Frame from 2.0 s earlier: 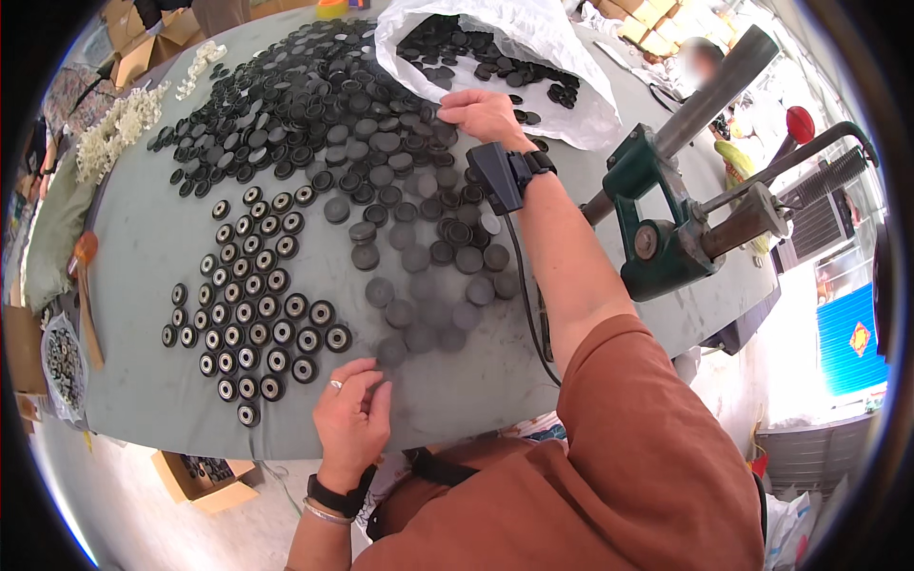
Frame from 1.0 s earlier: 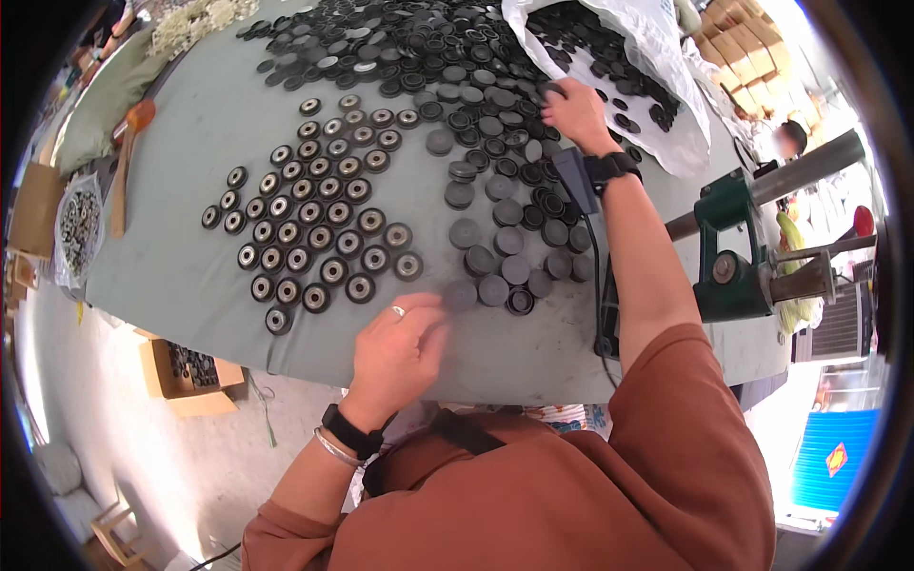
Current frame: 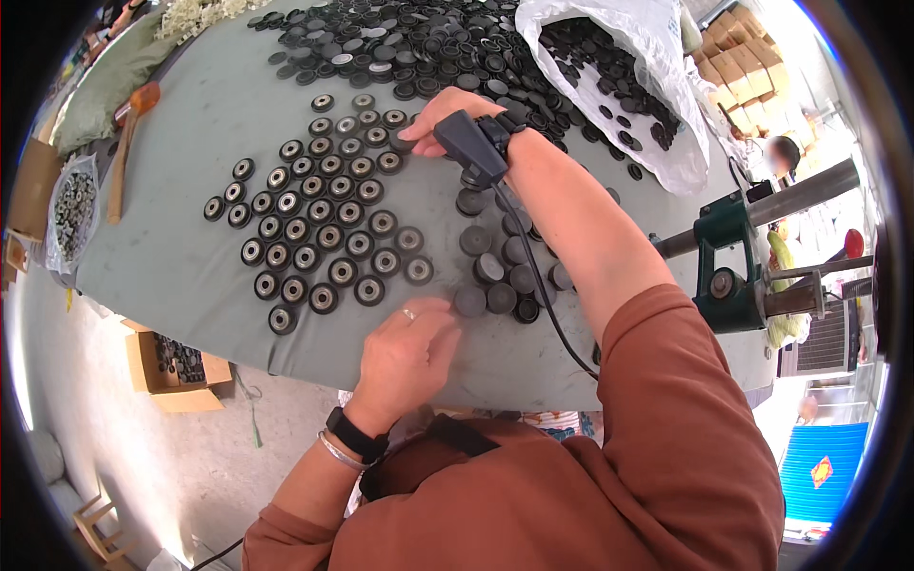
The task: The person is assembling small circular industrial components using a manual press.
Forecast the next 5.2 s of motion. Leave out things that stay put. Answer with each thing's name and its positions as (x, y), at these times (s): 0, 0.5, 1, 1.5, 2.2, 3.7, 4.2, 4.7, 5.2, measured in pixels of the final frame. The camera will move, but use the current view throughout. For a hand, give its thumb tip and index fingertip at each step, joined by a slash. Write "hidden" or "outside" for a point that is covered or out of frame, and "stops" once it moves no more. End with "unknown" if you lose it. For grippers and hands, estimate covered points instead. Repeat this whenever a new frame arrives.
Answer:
black round plastic cap: hidden hidden (538, 142) (531, 136) (396, 181) hidden hidden hidden hidden
right hand: (403, 134)/(415, 139) (405, 137)/(422, 133) (533, 154)/(536, 138) (529, 154)/(536, 124) (392, 178)/(398, 175) (460, 195)/(463, 193) (565, 163)/(573, 152) (560, 136)/(546, 139) (571, 110)/(555, 115)

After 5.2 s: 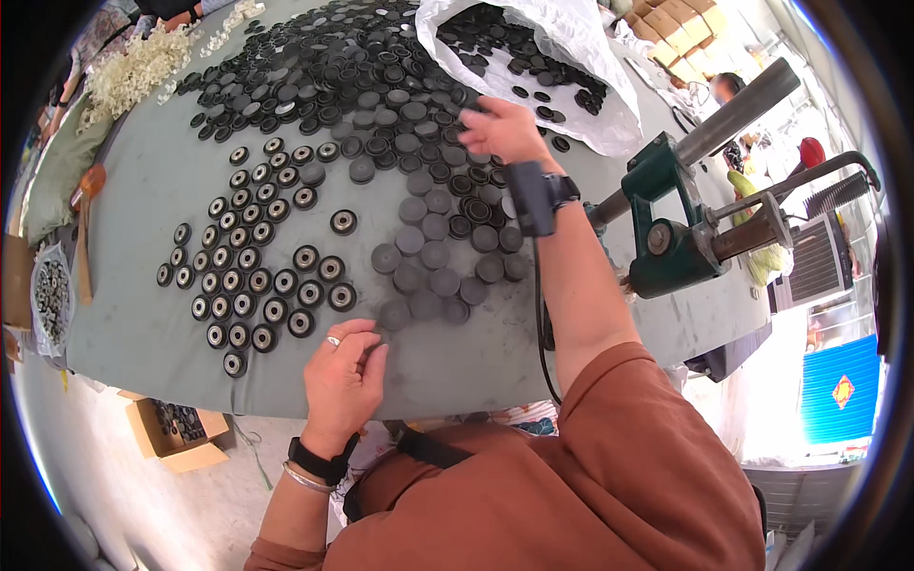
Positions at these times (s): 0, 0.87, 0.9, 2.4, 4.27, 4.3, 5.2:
left hand: (382, 349)/(376, 343) (379, 349)/(376, 341) (378, 350)/(374, 340) (379, 379)/(373, 367) (380, 342)/(374, 341) stops
right hand: (473, 101)/(460, 110) (502, 114)/(532, 104) (511, 126)/(541, 117) (428, 43)/(441, 34) (470, 151)/(474, 135) (471, 151)/(475, 135) (351, 207)/(358, 203)

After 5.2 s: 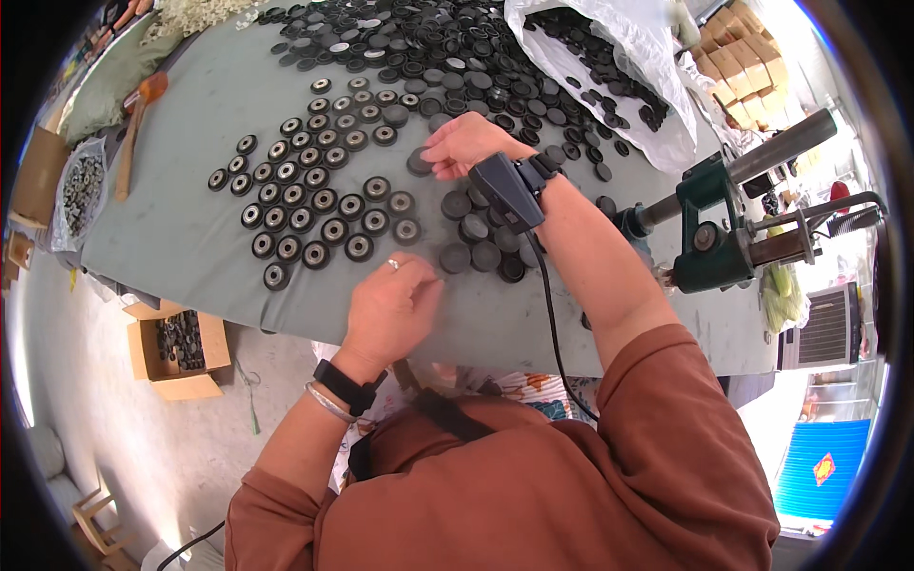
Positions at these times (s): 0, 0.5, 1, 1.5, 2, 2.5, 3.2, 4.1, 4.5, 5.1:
black round plastic cap: hidden hidden hidden hidden hidden hidden (562, 109) (434, 173) (407, 229) (409, 234)
left hand: (431, 284)/(426, 282) (431, 287)/(426, 285) (426, 283)/(422, 281) (433, 283)/(428, 281) (434, 283)/(427, 280) (431, 285)/(427, 281) (429, 288)/(424, 286) (431, 289)/(424, 286) (435, 289)/(431, 283) (410, 276)/(396, 232)
right hand: (423, 156)/(427, 155) (416, 157)/(429, 162) (539, 131)/(546, 130) (564, 140)/(572, 140) (402, 194)/(405, 187) (401, 203)/(425, 200) (573, 119)/(566, 100) (437, 176)/(433, 171) (410, 222)/(422, 220) (406, 229)/(423, 229)

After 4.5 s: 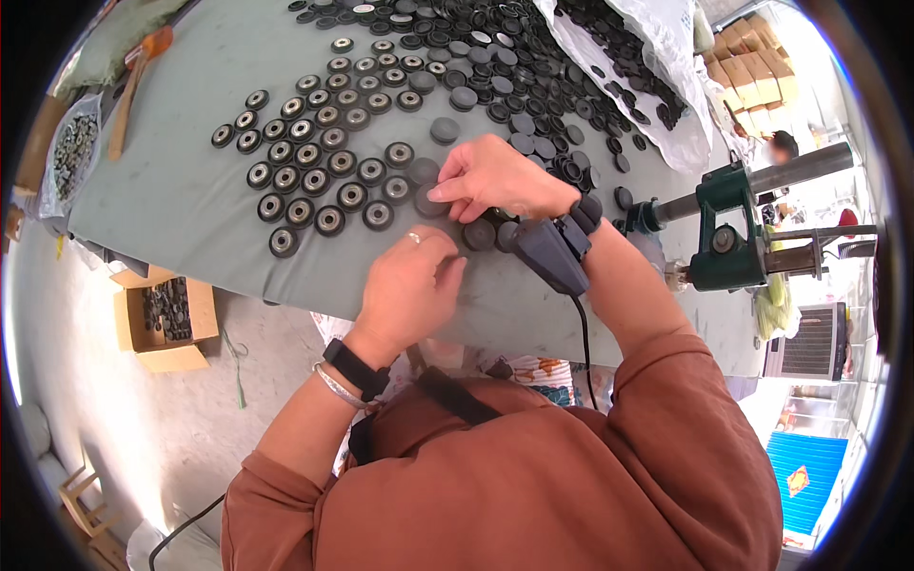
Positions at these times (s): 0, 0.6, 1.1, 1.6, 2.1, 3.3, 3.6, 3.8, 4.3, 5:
black round plastic cap: (431, 200) (433, 205) (473, 209) (473, 209) (473, 209) (473, 209) (473, 209) (473, 209) (473, 209) hidden
black round plastic cap: hidden hidden (580, 103) (417, 187) (422, 185) (438, 190) stops
black round plastic cap: hidden hidden hidden hidden hidden (609, 120) (609, 111) (612, 107) (460, 119) (398, 154)
left hand: (453, 265)/(450, 258) (427, 250)/(417, 202) (444, 259)/(440, 209) (452, 264)/(448, 231) (444, 253)/(424, 205) (437, 261)/(426, 227) (438, 261)/(427, 228) (440, 259)/(430, 227) (446, 258)/(434, 227) (451, 258)/(440, 238)
right hand: (433, 193)/(443, 193) (427, 200)/(443, 201) (588, 113)/(584, 109) (417, 185)/(422, 181) (421, 174)/(440, 176) (614, 109)/(612, 110) (614, 111)/(615, 101) (614, 109)/(615, 96) (464, 139)/(463, 120) (420, 178)/(407, 163)

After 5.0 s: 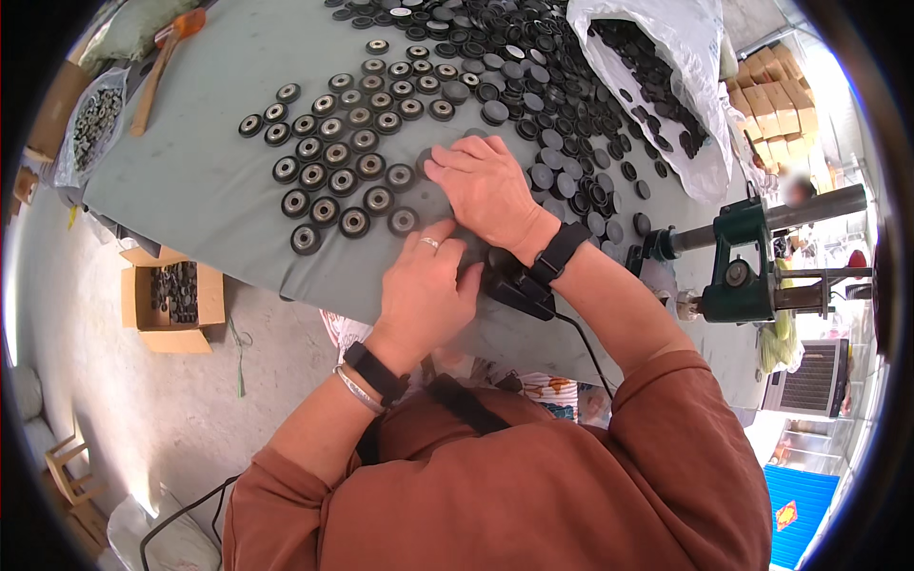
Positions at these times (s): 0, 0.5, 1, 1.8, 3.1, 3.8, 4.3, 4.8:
black round plastic cap: hidden hidden (606, 140) (409, 218) (396, 222) (447, 241) (447, 241) hidden
black round plastic cap: hidden hidden hidden hidden hidden (583, 94) (400, 175) (406, 178)
left hand: (470, 270)/(461, 250) (468, 271)/(459, 252) (461, 265)/(454, 246) (391, 249)/(383, 221) (405, 240)/(383, 206) (412, 251)/(395, 212) (419, 260)/(403, 216) (416, 244)/(403, 202)
right hand: (446, 188)/(434, 171) (448, 195)/(431, 176) (613, 145)/(611, 130) (406, 214)/(400, 205) (411, 233)/(404, 211) (589, 104)/(591, 101) (406, 168)/(407, 160) (400, 173)/(405, 170)

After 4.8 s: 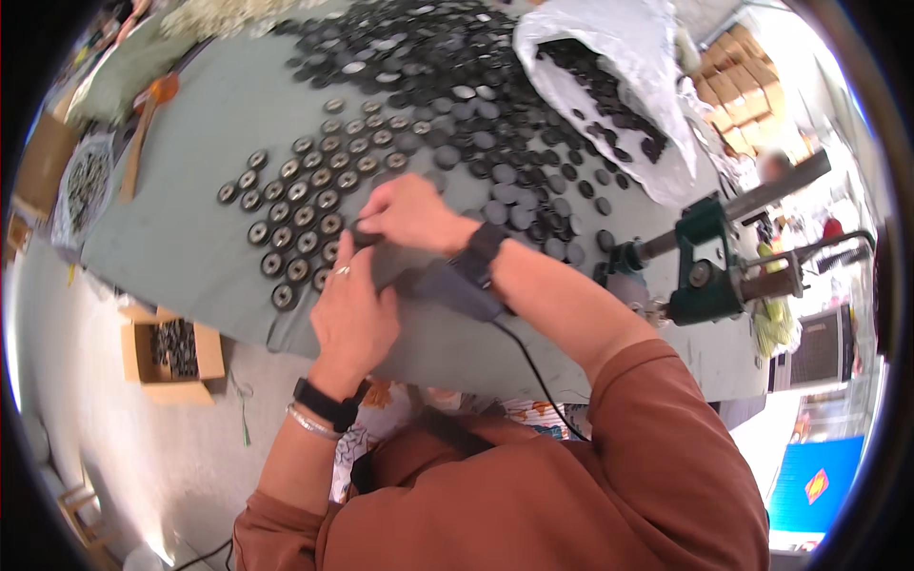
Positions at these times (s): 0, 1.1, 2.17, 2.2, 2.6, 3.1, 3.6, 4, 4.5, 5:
black round plastic cap: (367, 231) (400, 251) (400, 251) (400, 251) (400, 251) (400, 251) hidden hidden hidden hidden
left hand: (384, 290)/(368, 253) (377, 290)/(377, 243) (378, 287)/(385, 246) (379, 287)/(386, 246) (380, 289)/(381, 248) (377, 284)/(385, 246) (295, 328)/(265, 298) (291, 296)/(273, 275) (300, 291)/(283, 265) (309, 317)/(299, 285)
right hand: (363, 226)/(368, 222) (413, 233)/(422, 221) (445, 174)/(450, 153) (445, 178)/(448, 156) (444, 187)/(439, 170) (475, 142)/(476, 118) (827, 369)/(837, 312) unknown

